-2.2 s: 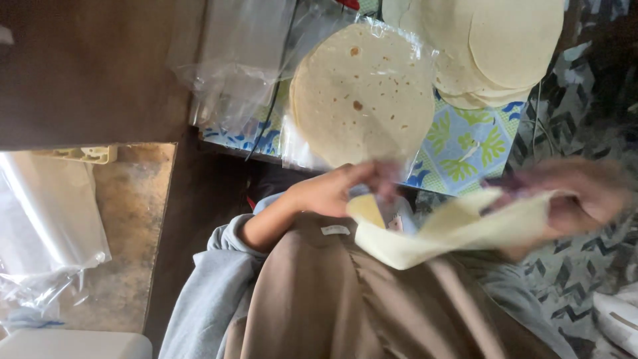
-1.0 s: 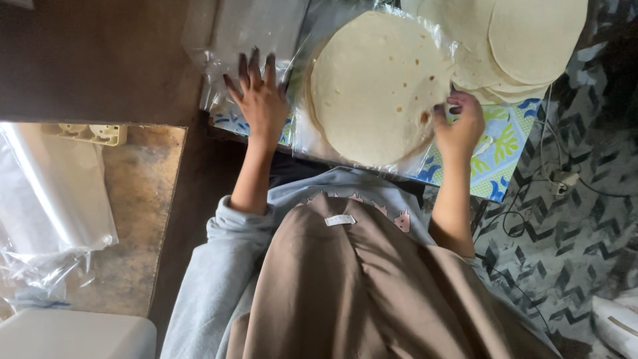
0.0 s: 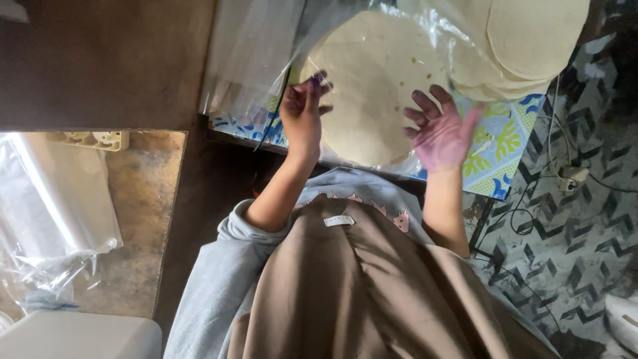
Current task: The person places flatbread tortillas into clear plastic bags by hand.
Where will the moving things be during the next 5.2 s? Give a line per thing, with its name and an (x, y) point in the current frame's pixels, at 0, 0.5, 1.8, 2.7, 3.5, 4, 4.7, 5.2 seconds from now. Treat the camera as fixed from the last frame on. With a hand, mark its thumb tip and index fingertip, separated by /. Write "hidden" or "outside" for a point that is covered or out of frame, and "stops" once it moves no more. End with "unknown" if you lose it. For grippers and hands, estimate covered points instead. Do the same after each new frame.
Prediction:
plain pale tortilla: (538, 27) (538, 27) (538, 27) (538, 27) (538, 27) (538, 27) (540, 30) (506, 90)
clear plastic sheet: (384, 75) (377, 90) (384, 90) (384, 88) (375, 93) (378, 89) (372, 91) (372, 91)
left hand: (310, 85)/(313, 85) (329, 105)/(319, 103) (318, 70)/(317, 52) (324, 63)/(320, 19) (306, 127)/(291, 103) (376, 94)/(375, 66) (294, 111)/(290, 94) (262, 95)/(257, 75)
right hand: (478, 109)/(435, 97) (457, 115)/(456, 109) (465, 116)/(464, 115) (483, 108)/(488, 105) (432, 151)/(448, 131) (390, 73)/(407, 44) (493, 36)/(521, 18) unknown

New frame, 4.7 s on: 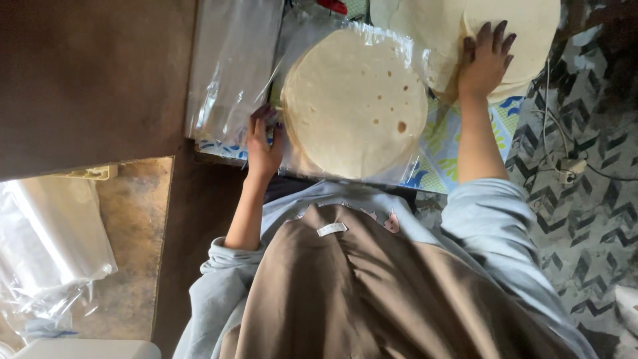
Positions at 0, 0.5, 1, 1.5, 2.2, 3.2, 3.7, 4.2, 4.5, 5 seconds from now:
plain pale tortilla: (510, 32) (476, 101) (420, 216) (347, 103) (358, 102) (351, 104) stops
clear plastic sheet: hidden hidden hidden hidden (233, 76) (253, 111) (310, 105) (344, 96) (345, 107) (370, 102)
left hand: (278, 128)/(273, 112) (244, 116)/(237, 97) (360, 213)/(367, 186) (291, 111)/(285, 97) (300, 124)/(287, 111) (218, 81)/(212, 76) (267, 100)/(261, 80) (338, 144)/(329, 122) (306, 125)/(297, 109) (343, 146)/(335, 130)

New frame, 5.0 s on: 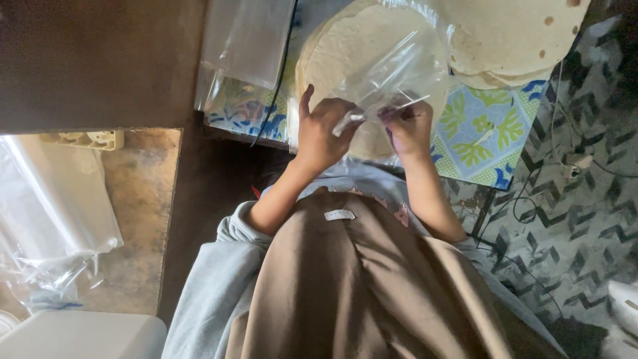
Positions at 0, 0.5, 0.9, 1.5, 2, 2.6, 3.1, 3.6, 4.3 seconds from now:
clear plastic sheet: (394, 80) (467, 64) (425, 79) (414, 101) (491, 81) (455, 140) (376, 76) (374, 87) (376, 84)
clear plastic sheet: hidden (223, 34) (240, 37) (248, 42) (237, 37) (246, 49) stops
left hand: (362, 125)/(354, 108) (227, 56)/(219, 42) (243, 50)/(242, 26) (325, 80)/(324, 73) (199, 20)/outside (373, 136)/(371, 76) (322, 36)/(306, 28) (305, 100)/(294, 79) (379, 83)/(372, 57)
right hand: (383, 115)/(390, 113) (486, 101)/(490, 107) (483, 113)/(480, 106) (472, 132)/(478, 129) (527, 122)/(529, 108) (492, 188)/(479, 186) (442, 53)/(451, 54) (443, 113)/(453, 95) (404, 66)/(422, 39)

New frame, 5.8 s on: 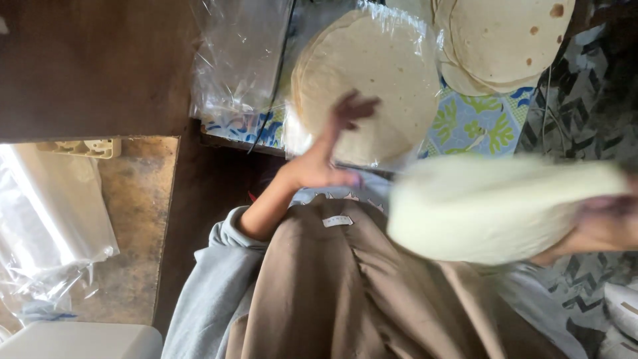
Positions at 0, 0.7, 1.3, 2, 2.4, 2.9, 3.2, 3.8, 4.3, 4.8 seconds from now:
pale tortilla with rough patch: hidden (370, 79) (369, 83) (358, 92) (372, 82) stops
clear plastic sheet: (239, 58) (239, 58) (239, 58) (231, 67) (221, 65) (353, 95) (370, 89) stops
left hand: (359, 183)/(356, 106) (318, 116)/(329, 107) (320, 130)/(328, 123) (212, 38)/(207, 29) (157, 14)/(169, 19) (302, 90)/(318, 77) (293, 66)/(307, 65) (304, 55)/(298, 47) (302, 74)/(286, 56) (372, 92)/(362, 54)

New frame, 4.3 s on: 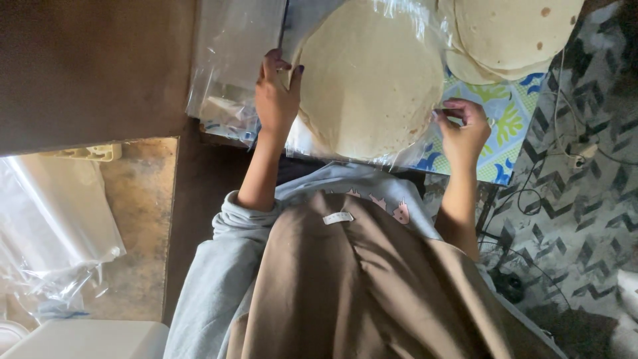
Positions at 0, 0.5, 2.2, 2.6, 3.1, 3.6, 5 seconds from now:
tortilla with large brown spots: (518, 20) (518, 20) hidden (460, 92) (362, 71) (366, 74) (367, 75)
clear plastic sheet: (367, 82) (368, 80) (361, 65) (361, 65) hidden hidden hidden
clear plastic sheet: hidden hidden hidden hidden (235, 58) (235, 54) (358, 85)
left hand: (297, 69)/(280, 52) (369, 85)/(357, 46) (369, 149)/(372, 103) (385, 121)/(394, 102) (322, 128)/(328, 109) (272, 92)/(269, 69) (319, 90)/(319, 84)
right hand: (438, 112)/(452, 103) (390, 66)/(405, 34) unknown

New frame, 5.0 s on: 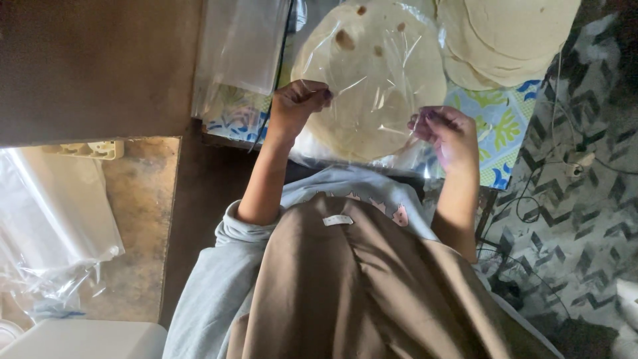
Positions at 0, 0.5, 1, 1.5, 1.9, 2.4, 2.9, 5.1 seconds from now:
pale tortilla with faint marks: (521, 17) (521, 17) (521, 17) (521, 17) (521, 17) (521, 17) (521, 17) (487, 75)
clear plastic sheet: (364, 90) (366, 106) (504, 88) (436, 111) (371, 84) (373, 88) (370, 85) (351, 63)
clear plastic sheet: hidden hidden (228, 47) (241, 53) stops
left hand: (324, 94)/(324, 87) (391, 153)/(387, 105) (195, 54)/(191, 55) (332, 88)/(318, 59) (333, 72)/(314, 73) (305, 106)/(302, 101) (349, 96)/(343, 75) (379, 98)/(377, 77)
right hand: (431, 118)/(426, 110) (406, 129)/(413, 123) (529, 125)/(522, 130) (515, 142)/(499, 156) (444, 69)/(442, 80) (430, 125)/(447, 103) (430, 89)/(448, 69) (629, 73)/(622, 61)

